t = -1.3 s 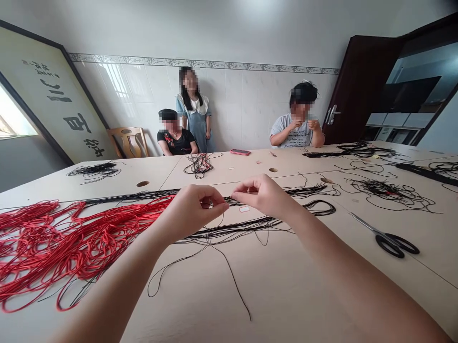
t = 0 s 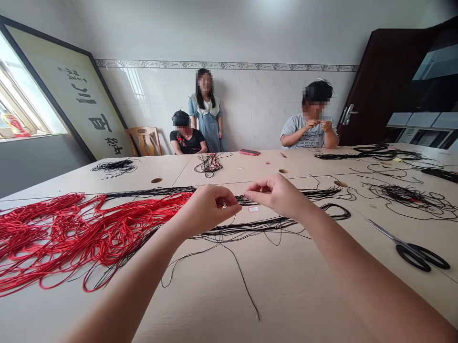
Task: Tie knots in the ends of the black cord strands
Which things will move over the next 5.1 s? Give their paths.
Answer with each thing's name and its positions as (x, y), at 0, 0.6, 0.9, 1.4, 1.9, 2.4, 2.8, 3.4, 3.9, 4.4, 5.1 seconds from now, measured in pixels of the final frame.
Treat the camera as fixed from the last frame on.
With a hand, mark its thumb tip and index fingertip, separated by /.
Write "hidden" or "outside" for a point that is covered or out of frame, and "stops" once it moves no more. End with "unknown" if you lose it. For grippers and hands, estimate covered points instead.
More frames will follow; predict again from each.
left hand: (243, 208)/(235, 215) (240, 208)/(233, 215) (240, 208)/(234, 215) (240, 211)/(234, 218) (243, 219)/(235, 225) (243, 220)/(236, 224) (241, 206)/(232, 216) (237, 195)/(232, 205) (237, 193)/(231, 206) (236, 193)/(229, 206) (229, 197)/(217, 211)
right hand: (246, 195)/(247, 202) (245, 196)/(246, 203) (244, 195)/(245, 202) (244, 196)/(246, 202) (247, 195)/(249, 202) (248, 195)/(248, 201) (250, 191)/(249, 189) (227, 211)/(229, 215) (233, 204)/(231, 211) (240, 203)/(244, 211) (249, 220)/(245, 213)

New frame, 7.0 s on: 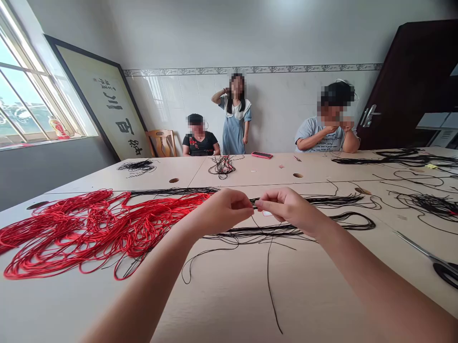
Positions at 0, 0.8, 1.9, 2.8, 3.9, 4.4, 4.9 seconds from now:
right hand: (255, 204)/(262, 214) (256, 212)/(257, 216) (254, 221)/(265, 217) (260, 220)/(257, 229) (262, 216)/(261, 222) (260, 216)/(261, 222) (264, 218)/(264, 227)

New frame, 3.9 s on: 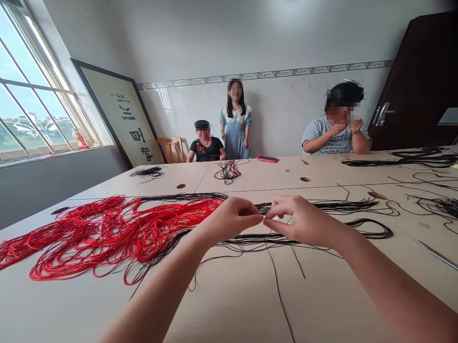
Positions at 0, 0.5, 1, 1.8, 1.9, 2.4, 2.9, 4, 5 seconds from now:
left hand: (265, 219)/(261, 227) (266, 215)/(259, 224) (265, 221)/(260, 229) (262, 221)/(260, 225) (263, 222)/(261, 226) (261, 214)/(258, 220) (257, 214)/(255, 223) (264, 216)/(263, 221) (265, 211)/(258, 218)
right hand: (267, 224)/(266, 230) (265, 223)/(266, 230) (269, 226)/(269, 234) (265, 218)/(269, 223) (266, 218)/(270, 223) (266, 212)/(272, 211) (264, 220)/(262, 228) (280, 205)/(297, 211) (273, 192)/(280, 197)

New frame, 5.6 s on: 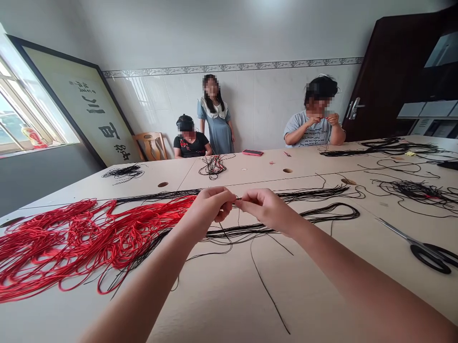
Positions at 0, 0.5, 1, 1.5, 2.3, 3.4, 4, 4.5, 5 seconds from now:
thin black cord: (238, 208) (240, 202) (238, 201) (238, 196) (240, 204) (237, 219) (238, 217) (238, 213) (232, 231)
left hand: (236, 197)/(231, 206) (236, 195)/(233, 202) (233, 191)/(233, 199) (231, 191)/(225, 203) (244, 202)/(242, 209) (237, 208)/(236, 213) (234, 205)/(231, 215) (231, 202)/(224, 211) (234, 202)/(229, 208)
right hand: (236, 202)/(250, 212) (245, 195)/(260, 197) (242, 200)/(240, 195) (254, 189)/(253, 194) (246, 202)/(241, 204) (239, 222)/(240, 222) (243, 193)/(238, 191) (284, 211)/(287, 213) (284, 238)/(280, 241)

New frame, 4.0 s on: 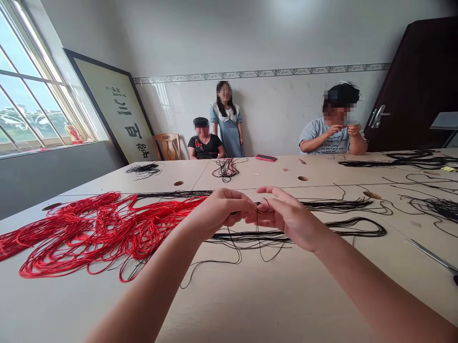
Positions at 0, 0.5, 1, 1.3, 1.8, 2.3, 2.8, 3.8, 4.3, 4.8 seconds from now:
thin black cord: (258, 219) (257, 216) (247, 233) (249, 241) (250, 247) (286, 252) (295, 239) (302, 248) stops
left hand: (256, 207)/(251, 216) (251, 204)/(244, 212) (252, 205)/(247, 210) (253, 205)/(249, 210) (255, 206)/(250, 212) (285, 227)/(282, 232) (294, 233)/(294, 237) (302, 248)/(299, 254) (307, 251)/(306, 260) (307, 257)/(310, 267)
right hand: (264, 196)/(258, 193) (304, 218)/(307, 221) (300, 246)/(296, 250) (306, 273)/(305, 277) (299, 283)/(307, 301) (311, 250)/(311, 253) (303, 250)/(304, 255) (302, 256)/(303, 256) (301, 245)/(305, 261) (300, 245)/(306, 263)

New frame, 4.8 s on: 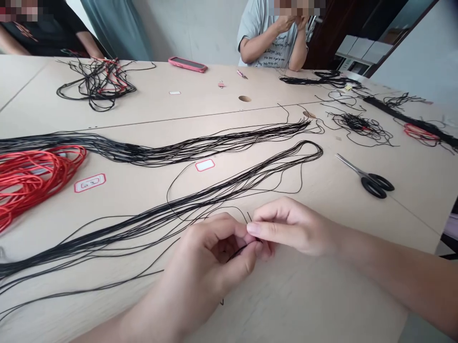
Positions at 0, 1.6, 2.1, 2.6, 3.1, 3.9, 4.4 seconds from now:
thin black cord: (250, 234) (231, 230) (252, 239) (258, 264) (232, 242) (228, 236) (248, 249)
left hand: (261, 245)/(266, 256) (229, 208)/(225, 217) (248, 235)/(247, 247) (266, 267)/(257, 271) (235, 216)/(229, 229) (221, 214)/(216, 230) (251, 241)/(238, 251)

